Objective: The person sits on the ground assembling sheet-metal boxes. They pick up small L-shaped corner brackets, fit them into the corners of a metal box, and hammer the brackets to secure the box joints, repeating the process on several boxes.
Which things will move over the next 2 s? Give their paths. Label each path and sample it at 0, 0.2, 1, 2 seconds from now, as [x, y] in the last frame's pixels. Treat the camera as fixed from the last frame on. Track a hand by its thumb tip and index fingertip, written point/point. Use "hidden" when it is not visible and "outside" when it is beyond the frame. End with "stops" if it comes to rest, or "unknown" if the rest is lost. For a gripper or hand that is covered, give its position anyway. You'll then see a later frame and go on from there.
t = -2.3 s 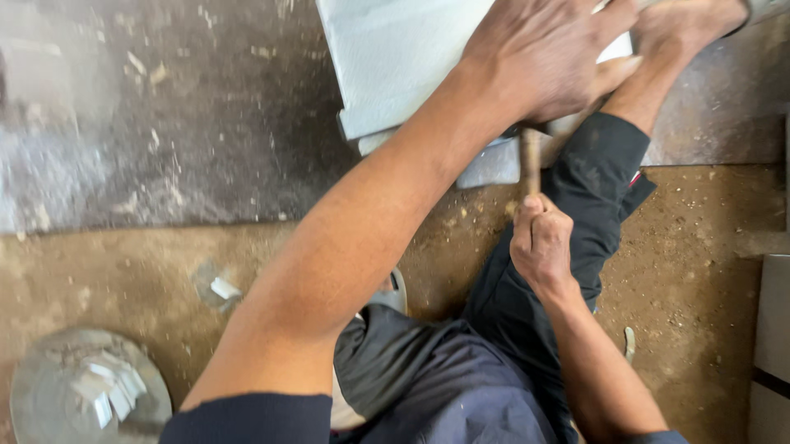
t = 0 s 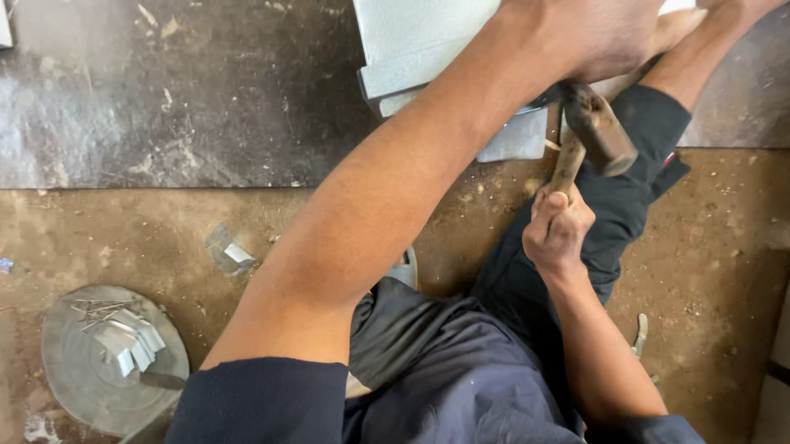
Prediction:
open sheet-metal box: hidden [438, 10] outside outside
wooden-handled hammer: [573, 158] [547, 135] [500, 254] [500, 254]
right hand: [556, 174]/[543, 199] [542, 178]/[533, 205] [589, 71]/[600, 79] [583, 87]/[584, 81]

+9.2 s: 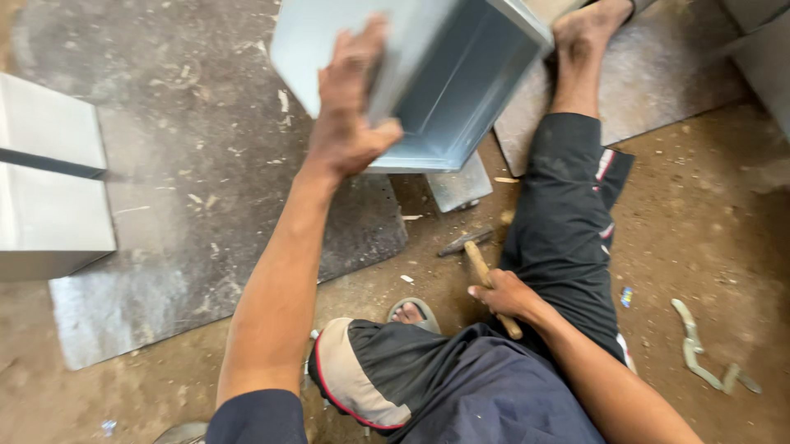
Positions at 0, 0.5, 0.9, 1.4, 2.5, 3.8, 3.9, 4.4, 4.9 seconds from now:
open sheet-metal box: [413, 74] [239, 172] [228, 174] [230, 212] [230, 221] stops
L-shaped metal corner bracket: hidden hidden hidden hidden [387, 291] [423, 261] stops
left hand: [384, 126]/[377, 31] [226, 223]/[179, 229] [242, 238]/[220, 226] [293, 226]/[269, 220] [362, 306]/[368, 306] [413, 278]/[413, 269] [412, 279]/[414, 271] [409, 272]/[414, 268] [412, 278]/[415, 273]
right hand: [471, 288]/[491, 296] [461, 292]/[482, 298] [471, 284]/[487, 286] [480, 282]/[493, 283] [458, 278]/[453, 268] [445, 252]/[432, 263] [442, 252]/[431, 261] [436, 268]/[425, 242] [435, 272]/[426, 245]

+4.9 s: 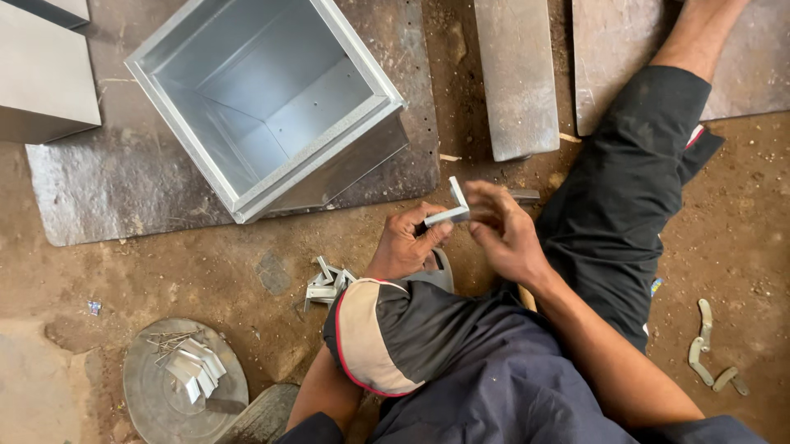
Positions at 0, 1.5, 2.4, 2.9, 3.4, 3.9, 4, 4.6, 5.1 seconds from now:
open sheet-metal box: [272, 105] [272, 105] [294, 76] [296, 81] [299, 85] [294, 80] [296, 82] [293, 80] [267, 88]
wooden-handled hammer: [522, 253] [522, 253] [522, 253] [512, 234] [558, 110] [465, 148] [486, 146] [463, 150] [500, 221]
L-shaped metal corner bracket: [459, 208] [479, 144] [438, 96] [433, 94] [436, 95] [420, 96] [428, 98] [418, 88] [419, 80]
left hand: [448, 225]/[451, 220] [392, 154]/[363, 103] [432, 127]/[448, 75] [420, 125]/[443, 65] [425, 127]/[442, 38] [421, 118]/[434, 27] [422, 115]/[431, 25] [417, 113]/[430, 28] [423, 109]/[435, 36]
right hand: [474, 223]/[471, 191] [484, 145]/[478, 145] [440, 93]/[438, 98] [493, 249]/[514, 253] [542, 150]/[515, 190] [461, 178]/[444, 210] [469, 176]/[448, 203] [455, 177]/[438, 211] [503, 222]/[506, 240]

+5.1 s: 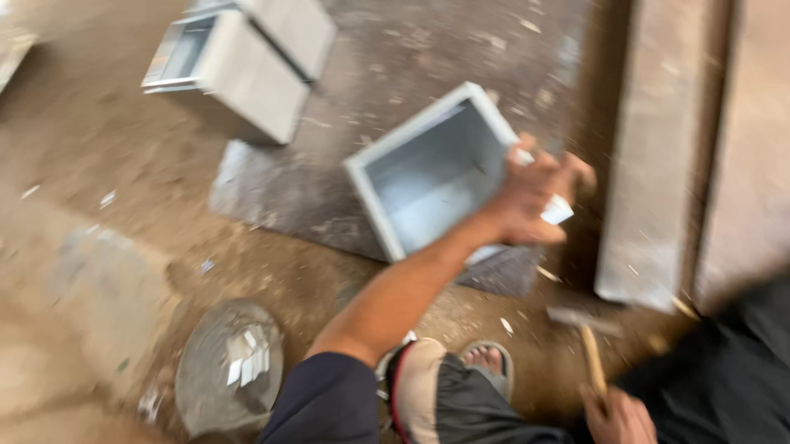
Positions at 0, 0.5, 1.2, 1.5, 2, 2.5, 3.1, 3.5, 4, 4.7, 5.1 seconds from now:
open sheet-metal box: [447, 179] [478, 201] [488, 205] [507, 235] [531, 183] [589, 173] [595, 170] [591, 173] [588, 180] [578, 191] [580, 184]
wooden-handled hammer: [594, 361] [580, 357] [580, 357] [580, 357] [580, 357] [580, 357] [580, 357] [625, 364] [678, 285] [668, 285] [675, 285]
left hand: [553, 232]/[587, 182] [598, 262]/[641, 210] [602, 264]/[650, 195] [512, 171]/[521, 110] [589, 195]/[660, 156] [705, 226]/[769, 180] outside/[762, 190] outside/[778, 183] outside/[781, 190] outside/[772, 198] outside/[777, 193]
right hand: [591, 365]/[588, 386] [603, 236]/[605, 244] [594, 234]/[602, 243] [589, 266]/[597, 262] [631, 298]/[635, 295] [667, 275]/[671, 262] [649, 331]/[680, 324] [607, 390]/[617, 421] [682, 326]/[666, 357] [674, 323]/[672, 353] [672, 325]/[673, 353]

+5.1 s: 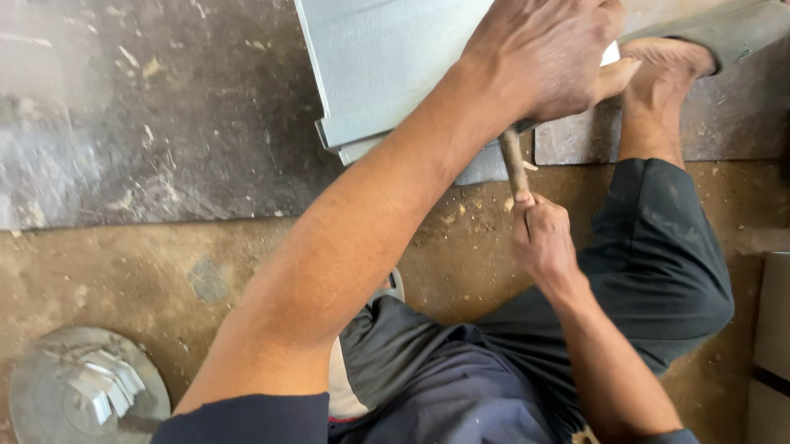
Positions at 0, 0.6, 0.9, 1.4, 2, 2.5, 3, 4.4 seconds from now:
open sheet-metal box: [401, 64] [401, 75] [402, 74] [402, 64] [414, 34] [410, 43] [407, 50] [410, 26]
wooden-handled hammer: [515, 166] [525, 173] [522, 173] [513, 164] [519, 163] [509, 166] [484, 241] [475, 279]
left hand: [631, 54]/[592, 33] [625, 55]/[592, 45] [627, 59]/[604, 42] [622, 55]/[593, 35] [621, 57]/[595, 21] [642, 51]/[617, 2] [616, 58]/[588, 27] [365, 161]/[339, 135]
right hand: [517, 195]/[520, 219] [526, 196]/[522, 218] [530, 194]/[522, 218] [514, 196]/[517, 225] [519, 192]/[517, 219] [511, 200]/[517, 225] [501, 258]/[496, 298] [545, 108]/[550, 107]

